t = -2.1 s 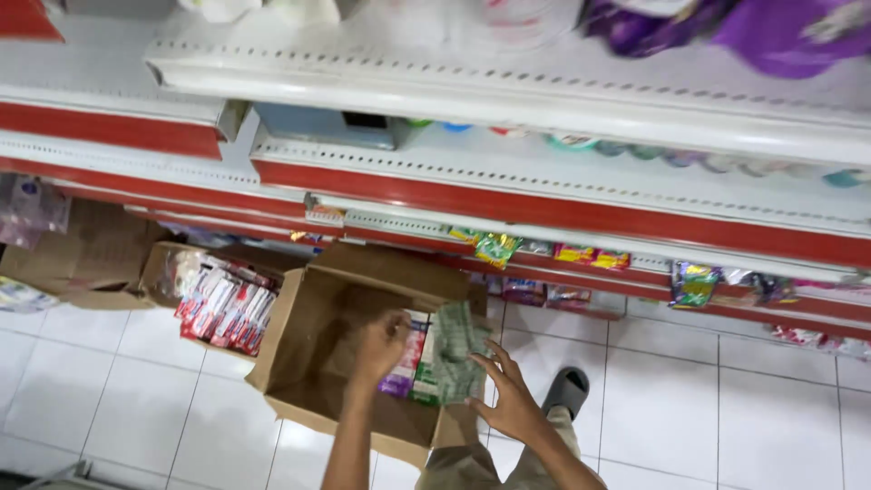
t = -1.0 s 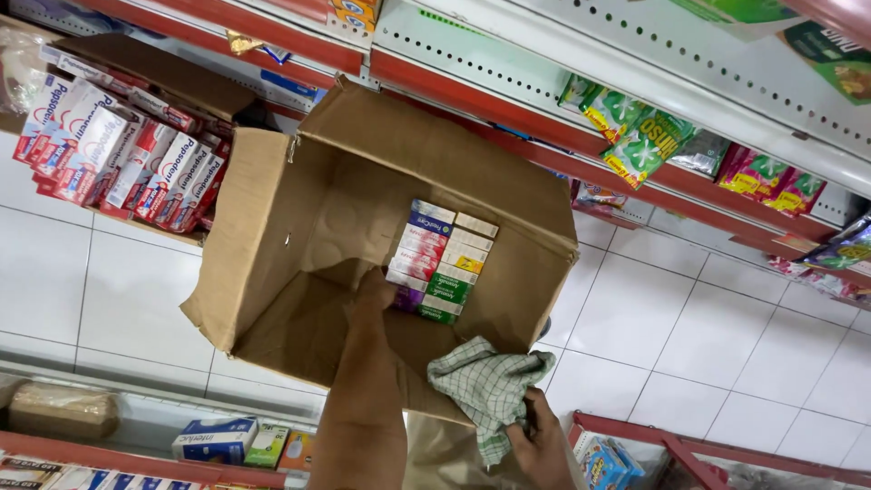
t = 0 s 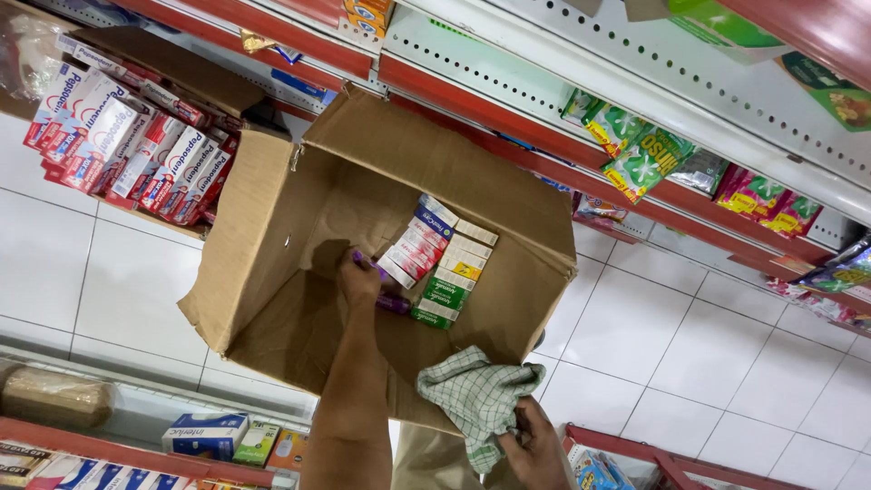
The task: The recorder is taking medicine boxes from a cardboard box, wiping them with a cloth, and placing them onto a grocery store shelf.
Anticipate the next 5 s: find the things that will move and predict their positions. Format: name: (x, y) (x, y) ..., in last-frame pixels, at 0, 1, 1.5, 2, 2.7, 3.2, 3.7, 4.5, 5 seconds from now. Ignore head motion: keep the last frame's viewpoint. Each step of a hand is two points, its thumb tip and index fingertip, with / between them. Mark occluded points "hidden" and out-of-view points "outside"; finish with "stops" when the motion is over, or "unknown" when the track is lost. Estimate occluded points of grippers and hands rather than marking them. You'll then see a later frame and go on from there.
green checked cloth: (476, 397) (481, 391) (479, 395) (480, 394) outside hidden hidden hidden hidden
white and blue VFresh box: (438, 210) (436, 213) (436, 219) (400, 239) outside outside outside hidden outside
left hand: (367, 260)/(360, 248) (431, 239)/(415, 209) (426, 219)/(416, 200) (382, 223)/(371, 201) (769, 462)/(804, 440) outside outside unknown
right hand: (500, 430)/(500, 404) (486, 407)/(531, 365) (489, 404)/(530, 361) (495, 406)/(542, 360) outside outside unknown

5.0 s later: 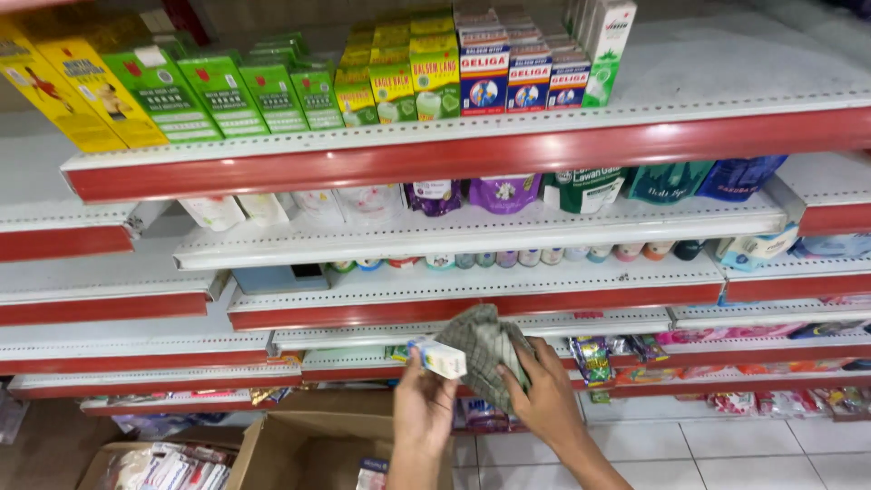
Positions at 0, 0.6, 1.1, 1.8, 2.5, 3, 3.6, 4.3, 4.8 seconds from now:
green checked cloth: (487, 351) (409, 484) (404, 476) hidden hidden hidden hidden (410, 473) (414, 474)
white and blue VFresh box: (437, 357) (347, 431) (404, 364) (716, 28) (637, 33) stops
left hand: (411, 353)/(430, 346) (327, 445)/(335, 439) (412, 386)/(404, 384) (678, 109)/(686, 42) (613, 52)/outside (628, 48)/outside (523, 214)/(513, 183) (376, 479)/(376, 477) (371, 465)/(363, 457)
right hand: (504, 380)/(507, 345) (422, 478)/(408, 445) (423, 390)/(424, 360) (712, 58)/(732, 23) (641, 59)/(649, 30) (637, 64)/(647, 32) (686, 119)/(704, 114) (395, 479)/(388, 466) (402, 477)/(391, 469)

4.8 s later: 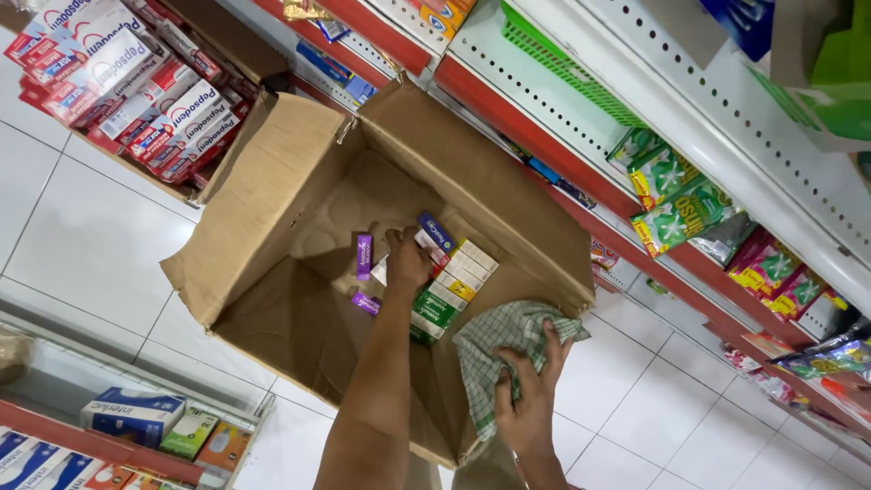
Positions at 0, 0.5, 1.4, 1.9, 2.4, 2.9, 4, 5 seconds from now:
green checked cloth: (506, 351) (502, 374) outside outside outside hidden (570, 432) hidden
white and red VFresh box: (431, 248) (440, 264) outside outside outside hidden outside hidden
left hand: (423, 248)/(414, 228) (425, 261)/(424, 239) outside outside outside unknown
right hand: (508, 376)/(498, 354) (511, 409)/(508, 383) outside outside outside outside (537, 445)/(549, 391) unknown

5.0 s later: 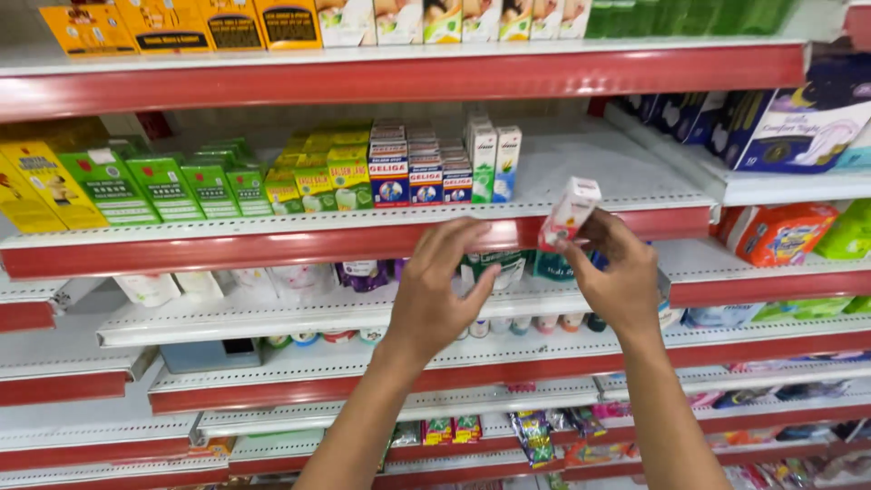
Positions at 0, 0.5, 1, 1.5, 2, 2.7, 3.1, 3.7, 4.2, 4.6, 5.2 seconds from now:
green checked cloth: hidden hidden hidden outside outside outside outside (404, 442) (481, 444) (479, 436) (423, 450)
white and red VFresh box: (568, 215) (536, 158) (534, 158) (547, 155) stops
white and red VFresh box: outside outside outside outside outside outside outside outside (386, 488) (443, 442) (411, 460)
left hand: (495, 272)/(484, 228) (518, 167)/(520, 117) (518, 167)/(520, 121) (468, 241)/(460, 211) outside outside outside (408, 448)/(413, 427) (459, 428)/(480, 415) (416, 410)/(451, 405) (385, 416)/(418, 406)
right hand: (559, 243)/(573, 213) (542, 181)/(546, 154) (539, 180)/(545, 157) (567, 192)/(586, 176) outside outside outside (416, 464)/(421, 429) (488, 465)/(488, 430) (488, 448)/(483, 417) (432, 448)/(426, 423)

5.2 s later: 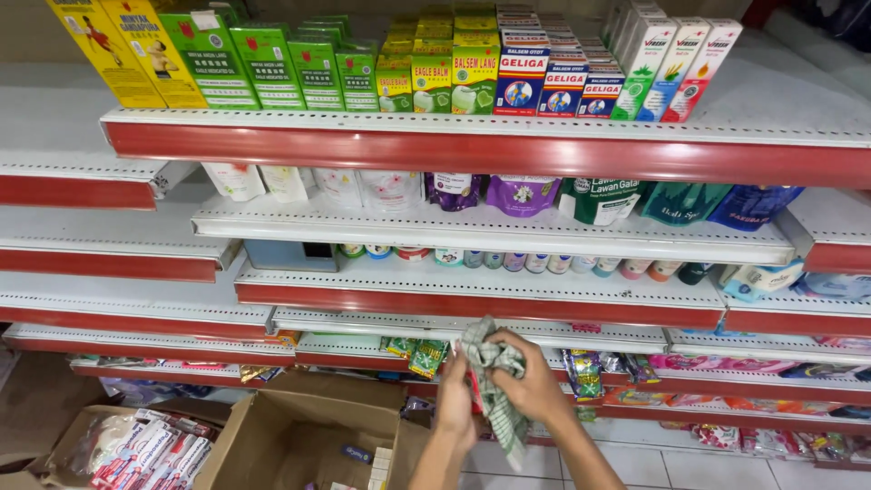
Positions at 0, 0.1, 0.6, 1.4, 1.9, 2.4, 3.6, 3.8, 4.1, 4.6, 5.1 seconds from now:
green checked cloth: (495, 381) (493, 417) (489, 390) (415, 464) stops
white and red VFresh box: (472, 385) (445, 367) (409, 383) (320, 454) (442, 372) (780, 139) (729, 77) (731, 79) (726, 76) (718, 73) (713, 74)
left hand: (450, 342)/(481, 336) (423, 343)/(455, 341) (410, 376)/(416, 361) (322, 443)/(325, 437) (453, 378)/(445, 352) (697, 199)/(695, 142) (678, 82)/(694, 21) (679, 81)/(695, 20) (676, 82)/(693, 21) (672, 81)/(692, 24) (685, 83)/(692, 22)
right hand: (493, 377)/(489, 354) (485, 402)/(478, 376) (475, 387)/(471, 359) outside/(383, 449) (453, 396)/(455, 372) (748, 171)/(765, 140) (715, 108)/(726, 94) (712, 110)/(726, 78) (710, 106)/(706, 86) (703, 101)/(696, 87) (695, 104)/(691, 82)

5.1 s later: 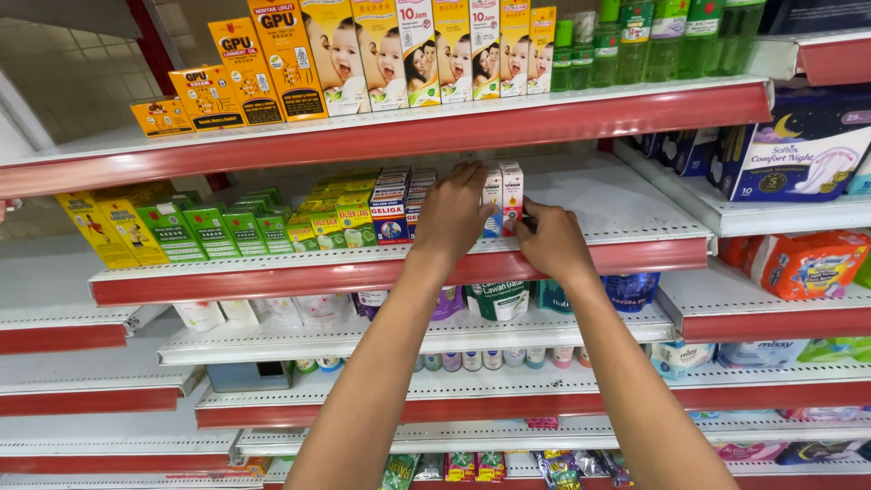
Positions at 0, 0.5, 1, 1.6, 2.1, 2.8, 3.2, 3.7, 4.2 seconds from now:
green checked cloth: outside outside outside outside outside (512, 482) outside outside outside
white and red VFresh box: outside outside outside outside outside (427, 475) (425, 465) (403, 468) hidden
left hand: (495, 210)/(484, 171) (398, 381)/(395, 374) outside outside outside (415, 445)/(438, 442) (406, 431)/(425, 429) (382, 445)/(414, 441) (351, 454)/(368, 449)
right hand: (513, 223)/(510, 207) (449, 395)/(444, 389) outside outside outside (487, 475)/(476, 455) outside/(476, 488) outside/(429, 482) (424, 472)/(408, 460)

